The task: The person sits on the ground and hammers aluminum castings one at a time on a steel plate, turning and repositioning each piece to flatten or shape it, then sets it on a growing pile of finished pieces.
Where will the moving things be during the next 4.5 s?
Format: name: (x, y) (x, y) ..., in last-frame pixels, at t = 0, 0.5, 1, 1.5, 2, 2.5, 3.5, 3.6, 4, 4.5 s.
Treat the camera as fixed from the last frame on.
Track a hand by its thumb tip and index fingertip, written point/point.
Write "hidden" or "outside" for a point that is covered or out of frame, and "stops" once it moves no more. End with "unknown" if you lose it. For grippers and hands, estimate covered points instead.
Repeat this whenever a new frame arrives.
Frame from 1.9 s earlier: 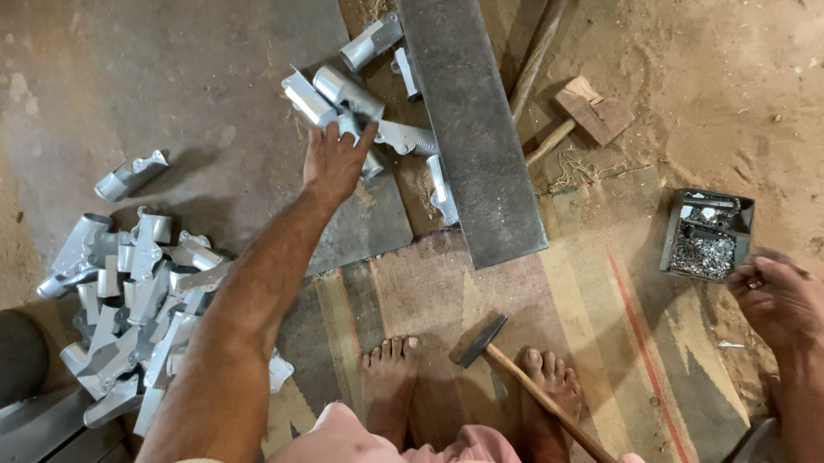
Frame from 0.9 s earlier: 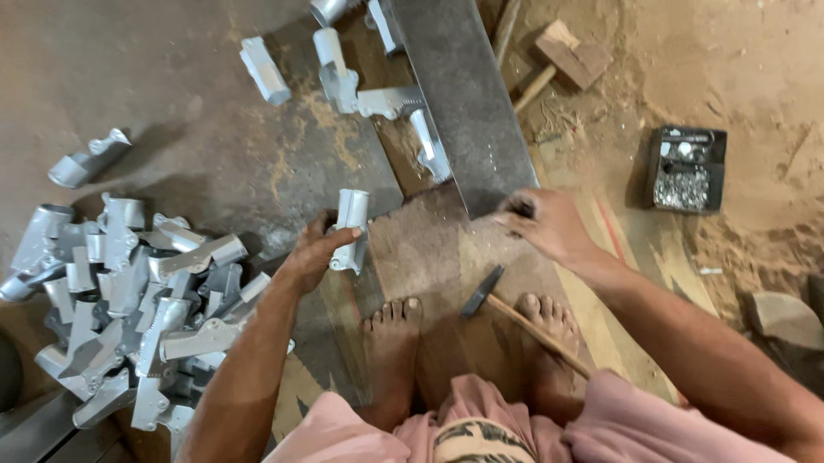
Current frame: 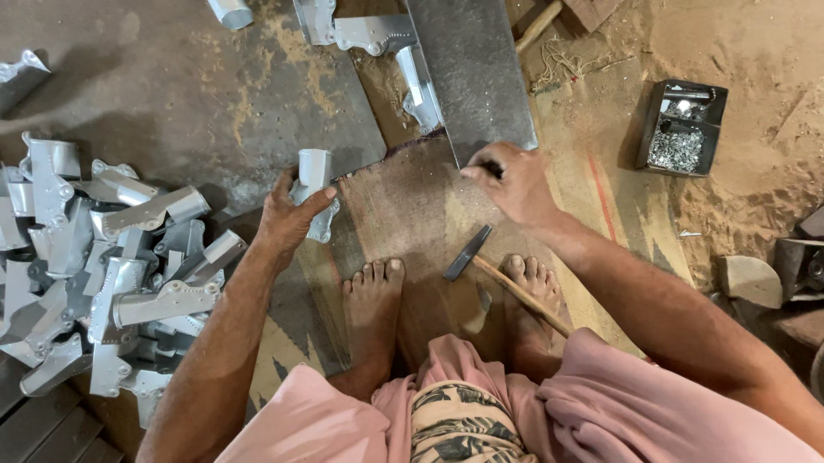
wooden-handled metal hammer: (507, 284) (507, 284) (507, 284) (507, 284) (499, 276) (527, 265) (541, 206) (541, 214) (539, 211) (566, 182)
silver aluminum casting: (313, 193) (339, 200) (421, 247) (445, 251) (441, 229) (446, 207) (445, 199) stops
left hand: (333, 193)/(297, 170) (338, 194)/(345, 171) (441, 239)/(447, 193) (466, 256)/(469, 199) (461, 218)/(451, 165) (468, 197)/(451, 156) (469, 191)/(455, 147) (468, 193)/(445, 152) (475, 188)/(454, 144) (466, 190)/(456, 149)
right hand: (461, 171)/(470, 169) (459, 179)/(470, 170) (478, 233)/(466, 211) (478, 240)/(477, 244) (522, 308)/(534, 287) (556, 289)/(571, 286) (553, 234)/(569, 227) (549, 238)/(567, 227) (549, 234)/(567, 227) (574, 219)/(585, 211)

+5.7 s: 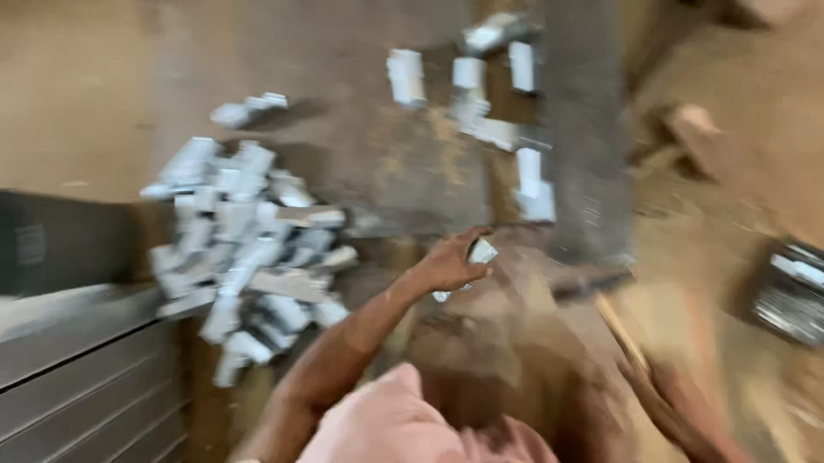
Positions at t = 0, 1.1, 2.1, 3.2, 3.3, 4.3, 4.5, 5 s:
wooden-handled metal hammer: (618, 328) (572, 384) (572, 384) (572, 384) (572, 384) (623, 348) (628, 342) (614, 305)
silver aluminum casting: (469, 266) (286, 293) stops
silver aluminum casting: (406, 77) (418, 82) (426, 229) (522, 322) (513, 315) (533, 290) stops
left hand: (492, 270)/(489, 227) (426, 101)/(402, 112) (414, 201)/(433, 203) (537, 331)/(546, 283) (529, 321)/(538, 275) (553, 291)/(542, 250) stops
right hand: (627, 364)/(632, 361) (655, 407)/(651, 407) (551, 273)/(564, 265) (563, 327)/(561, 319) (572, 340)/(577, 330) (642, 391)/(655, 398) (631, 363)/(649, 363) (633, 352)/(659, 357)

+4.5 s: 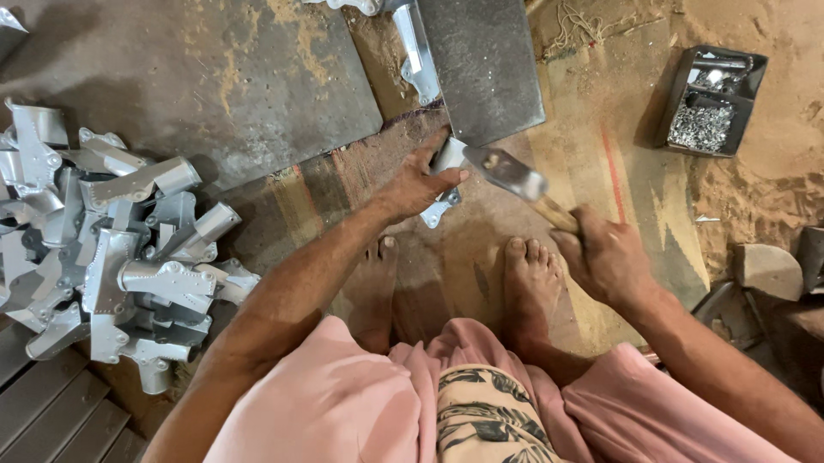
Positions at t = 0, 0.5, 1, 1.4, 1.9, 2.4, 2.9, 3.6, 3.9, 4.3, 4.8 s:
wooden-handled metal hammer: (547, 208) (528, 176) (550, 208) (607, 203) (731, 332) (498, 303) (532, 294) stops
silver aluminum casting: (443, 181) (445, 176) (443, 175) (444, 172) (442, 168) (225, 174) (154, 181) stops
silver aluminum casting: outside outside outside outside outside outside outside (265, 216) (272, 224) (288, 222) (438, 253)
left hand: (467, 173)/(447, 126) (468, 169)/(448, 122) (465, 171)/(449, 122) (467, 170)/(446, 122) (466, 167)/(447, 113) (242, 201)/(210, 141) outside (289, 160)/(250, 120) (284, 188)/(253, 163) (307, 201)/(278, 178) (464, 244)/(464, 183)
right hand: (553, 228)/(570, 221) (554, 216)/(578, 213) (552, 226)/(566, 210) (565, 210)/(579, 193) (588, 198)/(578, 190) (534, 283)/(540, 278) (564, 238)/(551, 235) (490, 161)/(487, 150) (463, 150)/(471, 139) (461, 150)/(471, 147) (473, 225)/(464, 234)

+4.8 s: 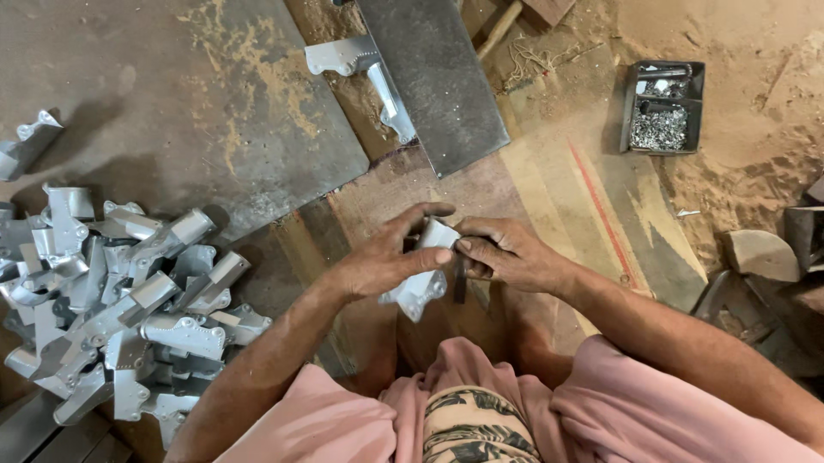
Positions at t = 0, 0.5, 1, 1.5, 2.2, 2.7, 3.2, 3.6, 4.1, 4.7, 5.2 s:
wooden-handled metal hammer: (463, 277) (463, 277) (508, 275) (518, 230) (489, 200) (511, 201) (494, 203) (546, 174) (702, 209) (513, 195) (501, 274)
silver aluminum casting: (424, 269) (434, 258) (418, 227) (428, 209) (426, 209) (426, 205) (424, 207) (422, 204) (420, 204) (413, 211) (278, 310)
left hand: (449, 261)/(445, 208) (454, 259)/(450, 203) (438, 222)/(426, 174) (451, 202)/(428, 163) (453, 197)/(431, 158) (455, 197)/(433, 158) (452, 195)/(435, 156) (452, 194)/(433, 152) (450, 193)/(438, 149) (434, 205)/(416, 155) (225, 149)/(201, 115)
right hand: (459, 244)/(453, 254) (473, 236)/(461, 224) (529, 288)/(546, 270) (555, 265)/(564, 265) (529, 235)/(552, 228) (536, 229)/(556, 228) (526, 229)/(550, 223) (561, 205)/(567, 194) (556, 207)/(565, 191) (534, 220)/(550, 215) (554, 245)/(542, 234)

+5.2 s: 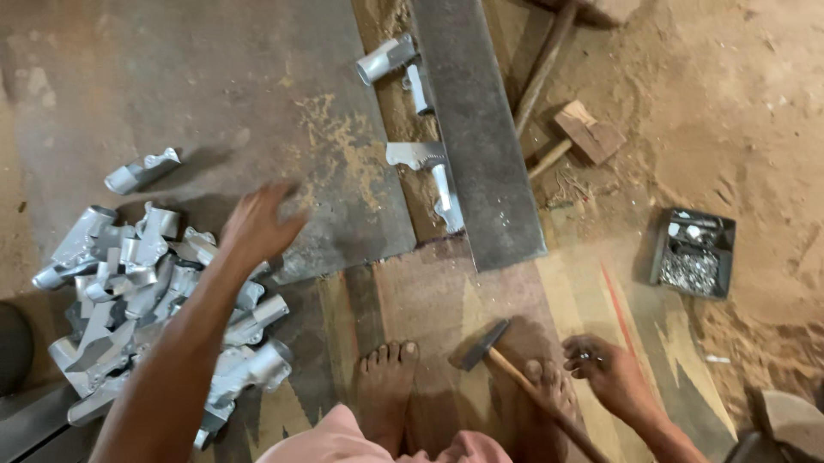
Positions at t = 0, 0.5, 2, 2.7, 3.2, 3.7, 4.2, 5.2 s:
wooden-handled metal hammer: (521, 378) (521, 378) (521, 378) (521, 378) (521, 378) (534, 370) (565, 332) (551, 313)
silver aluminum casting: (386, 58) (388, 55) (366, 295) (457, 349) (449, 334) (464, 305) (465, 300) (465, 296)
left hand: (305, 213)/(295, 183) (383, 66)/(383, 65) (373, 272)/(379, 267) (480, 354)/(488, 306) (469, 335)/(473, 289) (486, 298)/(468, 259) stops
right hand: (578, 362)/(566, 348) (605, 402)/(607, 401) (478, 278)/(486, 271) (486, 343)/(484, 345) (517, 349)/(520, 329) (556, 394)/(579, 393) (574, 354)/(589, 352) (558, 338)/(576, 333)

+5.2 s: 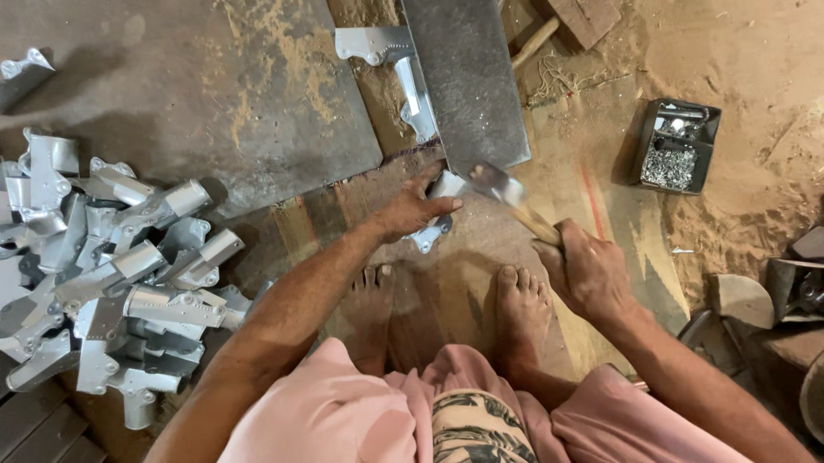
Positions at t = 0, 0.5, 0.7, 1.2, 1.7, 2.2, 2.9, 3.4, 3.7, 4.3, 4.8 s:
wooden-handled metal hammer: (530, 220) (525, 231) (563, 227) (607, 268) (518, 214) (538, 213) (510, 297) stops
silver aluminum casting: (438, 210) (435, 210) (435, 210) (434, 207) (430, 209) (407, 210) (179, 199) stops
silver aluminum casting: (372, 44) (372, 44) (372, 44) (372, 44) (372, 44) (372, 44) (382, 40) (314, 31) (278, 113) (339, 199) (418, 253)
left hand: (463, 204)/(439, 165) (464, 201)/(442, 160) (462, 202)/(447, 161) (465, 203)/(443, 157) (466, 201)/(443, 154) (432, 205)/(415, 148) (355, 68)/(357, 25) (330, 56)/(299, 4) (282, 120)/(268, 94) (348, 171)/(345, 152) (435, 246)/(441, 207)
right hand: (537, 245)/(556, 237) (546, 230)/(549, 261) (558, 243)/(569, 228) (570, 240)/(565, 230) (536, 220)/(551, 212) (545, 239)/(557, 239) (552, 262)/(539, 252) (546, 256)/(542, 259) (484, 193)/(483, 190) (457, 189)/(465, 179) (458, 242)/(453, 243)

